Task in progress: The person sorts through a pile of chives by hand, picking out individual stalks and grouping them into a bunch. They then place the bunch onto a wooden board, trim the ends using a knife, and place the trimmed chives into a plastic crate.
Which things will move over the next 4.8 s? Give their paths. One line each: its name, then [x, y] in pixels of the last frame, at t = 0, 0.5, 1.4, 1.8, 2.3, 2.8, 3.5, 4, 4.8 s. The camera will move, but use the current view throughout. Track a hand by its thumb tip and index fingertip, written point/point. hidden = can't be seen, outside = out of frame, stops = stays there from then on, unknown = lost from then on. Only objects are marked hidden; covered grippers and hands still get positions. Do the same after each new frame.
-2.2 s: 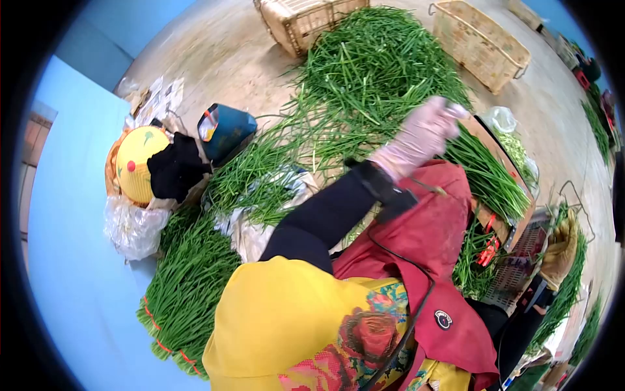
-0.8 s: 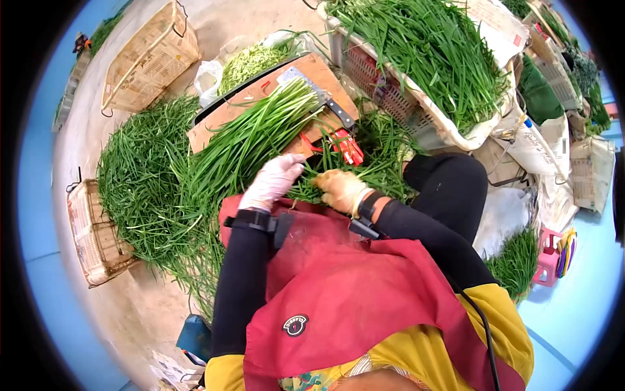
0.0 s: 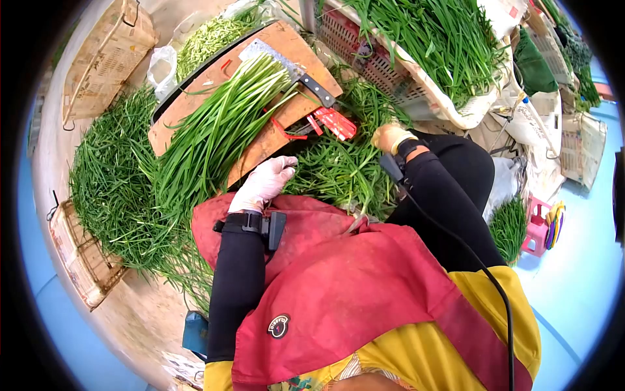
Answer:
few loose chive stalks: hidden [359, 154] [416, 148] [410, 147] hidden hidden hidden hidden hidden
left hand: [291, 168]/[294, 159] [292, 169]/[295, 161] [304, 184]/[310, 173] [319, 190]/[325, 180] [312, 176]/[316, 160] [322, 168]/[325, 157] [330, 163]/[330, 157] stops
right hand: [373, 145]/[373, 142] [368, 160]/[365, 143] [411, 131]/[412, 111] [410, 137]/[415, 123] [421, 151]/[416, 130] [475, 100]/[476, 90] [470, 71]/[488, 51] [483, 59]/[494, 47] [490, 56]/[497, 49]

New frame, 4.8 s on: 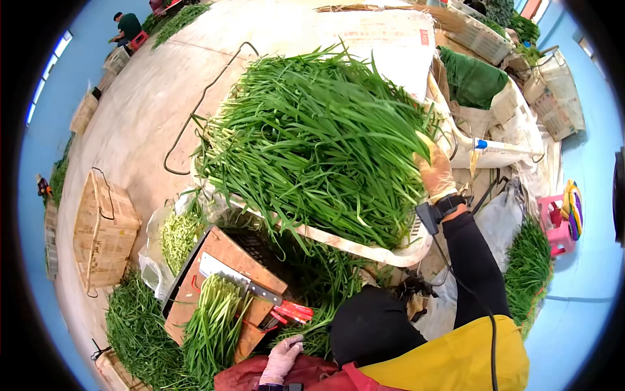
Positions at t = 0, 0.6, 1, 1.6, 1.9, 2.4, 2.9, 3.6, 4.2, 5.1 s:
chive stalk with flower bud: hidden hidden hidden hidden hidden [163, 200] [259, 319] hidden hidden hidden
left hand: [300, 343]/[301, 335] [301, 343]/[301, 335] [300, 338]/[298, 327] [280, 313]/[282, 298] [246, 234]/[246, 204] [167, 194]/[189, 168] [213, 292]/[230, 272] [148, 366]/[146, 345] outside outside
right hand: [413, 154]/[418, 134] [405, 177]/[403, 165] [398, 189]/[400, 178] [418, 159]/[421, 146] [416, 166]/[417, 155] [406, 196]/[403, 186] [411, 206]/[408, 198] [420, 190]/[417, 179] [424, 160]/[419, 134] [228, 321]/[210, 301]

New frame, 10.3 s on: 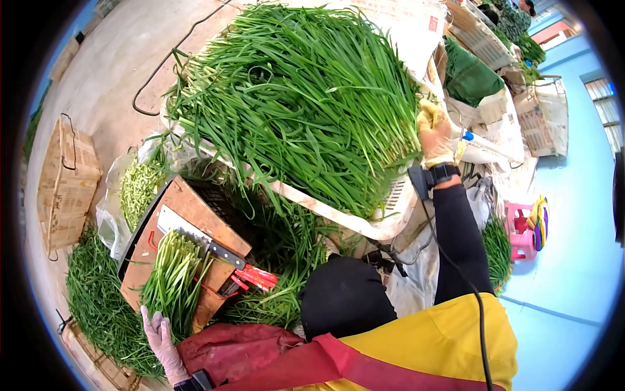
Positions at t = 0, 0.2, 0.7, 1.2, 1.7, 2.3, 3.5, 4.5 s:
bunch of green chives: [376, 108] [376, 108] [376, 108] [383, 103] [382, 113] [381, 108] [382, 108] [420, 93]
left hand: [163, 320]/[143, 306] [164, 318]/[143, 304] [165, 318]/[144, 303] [166, 316]/[145, 302] [231, 274]/[232, 247] [335, 215]/[340, 199] [331, 195]/[334, 183] [342, 161]/[342, 154]
right hand: [419, 113]/[422, 100] [387, 149]/[402, 124] [372, 152]/[396, 120] [400, 133]/[406, 124] [406, 146]/[397, 123] [369, 168]/[392, 129] [389, 148]/[394, 133] [413, 127]/[404, 127]

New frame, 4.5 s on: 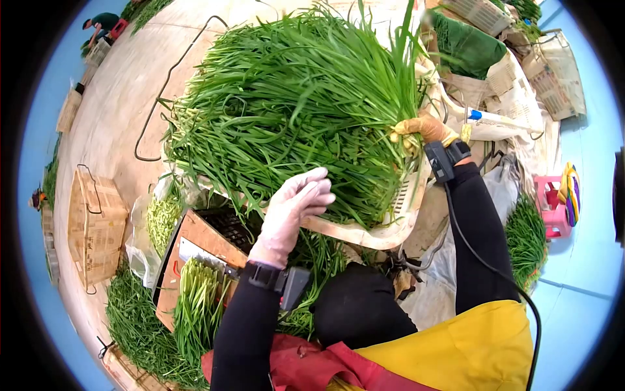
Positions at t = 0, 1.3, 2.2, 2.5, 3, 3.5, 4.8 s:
bunch of green chives: [386, 86] [331, 138] [321, 138] [321, 137] [324, 136] [248, 125] [244, 161]
handful of green chives: hidden [375, 104] [375, 104] [375, 104] [361, 111] [383, 83] [381, 82]
left hand: [315, 181]/[321, 170] [360, 156]/[355, 151] [350, 160]/[342, 152] [346, 161]/[346, 154] [350, 161]/[349, 153] [273, 152]/[286, 127] [273, 197]/[279, 181]
right hand: [399, 122]/[391, 124] [357, 165]/[348, 157] [360, 152]/[358, 133] [348, 152]/[356, 134] [346, 156]/[353, 154] [388, 110]/[393, 120] [388, 113]/[381, 97]

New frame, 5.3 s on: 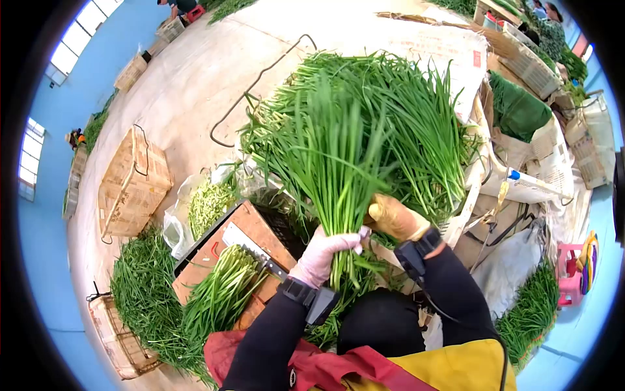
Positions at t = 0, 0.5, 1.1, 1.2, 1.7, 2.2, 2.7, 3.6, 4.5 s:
bunch of green chives: [339, 186] [316, 251] [190, 376] [197, 389] outside outside outside [228, 385] outside
left hand: [356, 237]/[362, 222] [333, 343]/[346, 312] outside/[195, 379] outside outside outside outside outside outside
right hand: [372, 205]/[346, 193] [319, 279]/[277, 224] outside/[239, 383] outside outside/[265, 360] outside [277, 371]/[276, 363] outside/[235, 375] outside/[277, 383]

